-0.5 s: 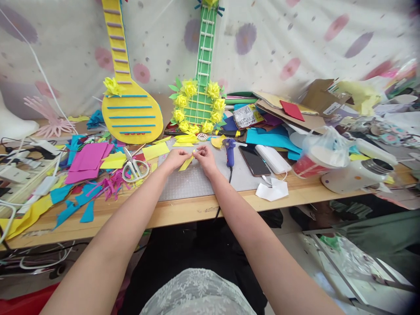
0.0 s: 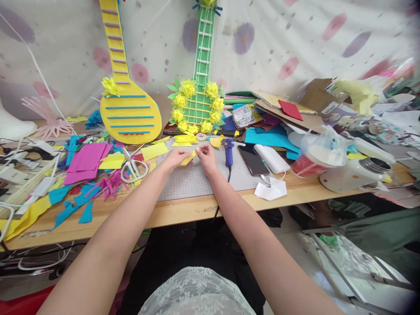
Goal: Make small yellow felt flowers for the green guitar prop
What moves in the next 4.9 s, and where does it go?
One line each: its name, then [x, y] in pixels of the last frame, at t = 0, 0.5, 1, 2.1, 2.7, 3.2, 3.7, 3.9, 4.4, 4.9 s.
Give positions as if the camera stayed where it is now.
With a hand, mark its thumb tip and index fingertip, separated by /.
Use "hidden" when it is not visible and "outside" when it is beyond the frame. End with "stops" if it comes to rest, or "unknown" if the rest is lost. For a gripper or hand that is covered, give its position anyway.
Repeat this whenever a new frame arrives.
narrow folded yellow felt strip: [188, 158] [190, 158] [193, 155] [195, 147] [193, 152] [194, 155] [190, 154] [188, 148] stops
left hand: [196, 154]/[192, 158] [195, 156]/[191, 159] [193, 158]/[189, 161] [197, 155]/[192, 154] [193, 160]/[188, 156] [193, 161]/[186, 157] [186, 159]/[182, 155] [186, 152]/[180, 146] [159, 151]/[157, 147] [154, 154]/[156, 151]
right hand: [195, 148]/[201, 148] [191, 152]/[197, 148] [193, 150]/[201, 147] [190, 151]/[198, 145] [198, 147]/[205, 146] [196, 148]/[204, 146] [200, 146]/[203, 146] [204, 144]/[207, 144] [202, 150]/[204, 148] [201, 151]/[204, 149]

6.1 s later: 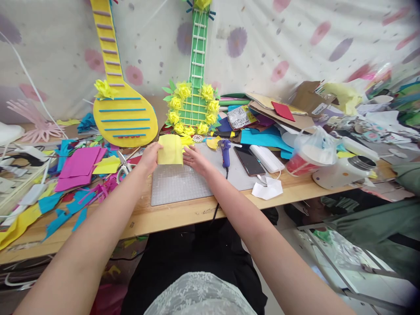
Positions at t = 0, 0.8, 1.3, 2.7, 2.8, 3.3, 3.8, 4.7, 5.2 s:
yellow felt sheet: [171, 150] [170, 158] [161, 154] [104, 143] [106, 144] [145, 150] [152, 153] [163, 157] [154, 153]
white-handled scissors: hidden hidden hidden [121, 166] [123, 164] [176, 148] [189, 151] [179, 151] [180, 149]
left hand: [163, 147]/[164, 145] [169, 156]/[169, 151] [161, 154]/[160, 149] [106, 147]/[101, 139] [107, 147]/[102, 140] [151, 150]/[147, 142] [156, 154]/[153, 147] [159, 153]/[162, 149] [159, 155]/[158, 148]
right hand: [184, 147]/[187, 145] [185, 153]/[185, 151] [184, 153]/[182, 152] [119, 178]/[124, 172] [124, 176]/[130, 173] [184, 156]/[183, 159] [186, 154]/[189, 158] [172, 162]/[182, 156] [174, 151]/[181, 154]

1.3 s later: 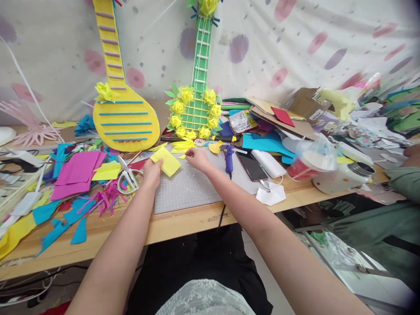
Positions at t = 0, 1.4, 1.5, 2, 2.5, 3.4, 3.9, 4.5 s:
yellow felt sheet: [166, 161] [106, 151] [108, 152] [156, 162] [164, 166] [173, 171] [163, 168] [151, 166]
white-handled scissors: hidden [126, 174] [127, 172] [186, 158] [200, 161] [187, 160] [189, 159] [191, 174]
left hand: [163, 158]/[162, 153] [107, 151]/[101, 144] [108, 152]/[103, 145] [153, 155]/[149, 146] [158, 159]/[155, 151] [161, 158]/[164, 154] [162, 160]/[160, 153] [148, 160]/[146, 153]
right hand: [187, 158]/[185, 156] [120, 184]/[125, 178] [125, 182]/[131, 179] [188, 161]/[187, 164] [190, 160]/[193, 164] [175, 168]/[185, 161] [177, 157]/[184, 159] [188, 155]/[185, 179]

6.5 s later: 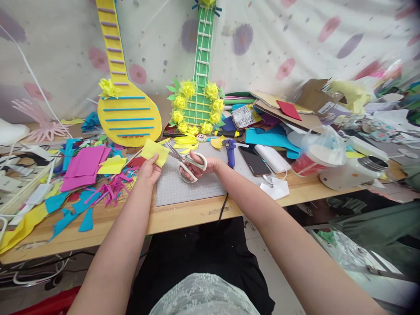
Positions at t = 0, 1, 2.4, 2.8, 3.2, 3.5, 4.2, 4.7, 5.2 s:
yellow felt sheet: [155, 152] [156, 153] [163, 153] [162, 154] [161, 153] [145, 149] [120, 128] [177, 146] [182, 155]
cut yellow felt square: hidden hidden hidden hidden hidden hidden hidden [169, 136] [160, 138]
white-handled scissors: [186, 162] [187, 159] [184, 158] [179, 155] [178, 155] [182, 148] [138, 161] [133, 162] [133, 162]
left hand: [157, 154]/[156, 147] [160, 155]/[158, 147] [167, 156]/[164, 148] [168, 156]/[166, 148] [168, 156]/[165, 148] [154, 153]/[152, 145] [128, 132]/[123, 126] [177, 144]/[176, 144] [162, 140]/[162, 139]
right hand: [187, 150]/[183, 171] [188, 148]/[185, 168] [186, 144]/[182, 166] [182, 140]/[177, 162] [177, 143]/[175, 160] [175, 143]/[177, 156] [140, 165]/[141, 159] [181, 147]/[182, 140] [183, 155]/[188, 151]

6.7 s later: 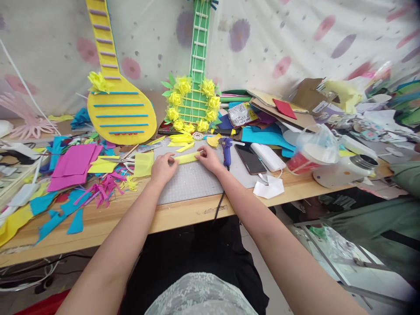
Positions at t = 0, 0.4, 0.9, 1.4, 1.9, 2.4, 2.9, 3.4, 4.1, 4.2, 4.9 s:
left hand: [177, 161]/[175, 155] [177, 159]/[174, 153] [177, 160]/[172, 153] [175, 162]/[172, 153] [175, 161]/[171, 153] [177, 161]/[178, 161] [183, 162]/[178, 160] [184, 162]/[178, 160] [178, 162]/[177, 160] [172, 164]/[177, 160] [144, 156]/[148, 151]
right hand: [196, 157]/[197, 152] [196, 158]/[197, 151] [194, 159]/[196, 152] [197, 158]/[197, 151] [197, 157]/[197, 152] [197, 157]/[198, 153] [201, 157]/[199, 151] [192, 160]/[191, 149] [191, 159]/[186, 156] [191, 159]/[187, 156] [185, 163]/[187, 157]

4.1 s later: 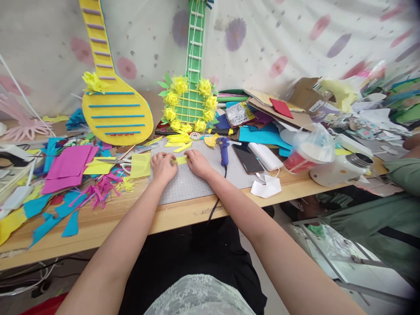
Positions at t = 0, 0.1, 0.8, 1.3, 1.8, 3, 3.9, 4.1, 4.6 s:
left hand: [175, 162]/[175, 160] [169, 165]/[174, 160] [141, 157]/[145, 151] [176, 160]/[173, 152] [180, 162]/[180, 155] [179, 166]/[179, 161] [179, 166]/[180, 165] stops
right hand: [188, 159]/[183, 156] [188, 159]/[184, 156] [183, 163]/[184, 157] [191, 161]/[188, 152] [192, 161]/[185, 153] [186, 165]/[184, 166] [188, 164]/[186, 157] stops

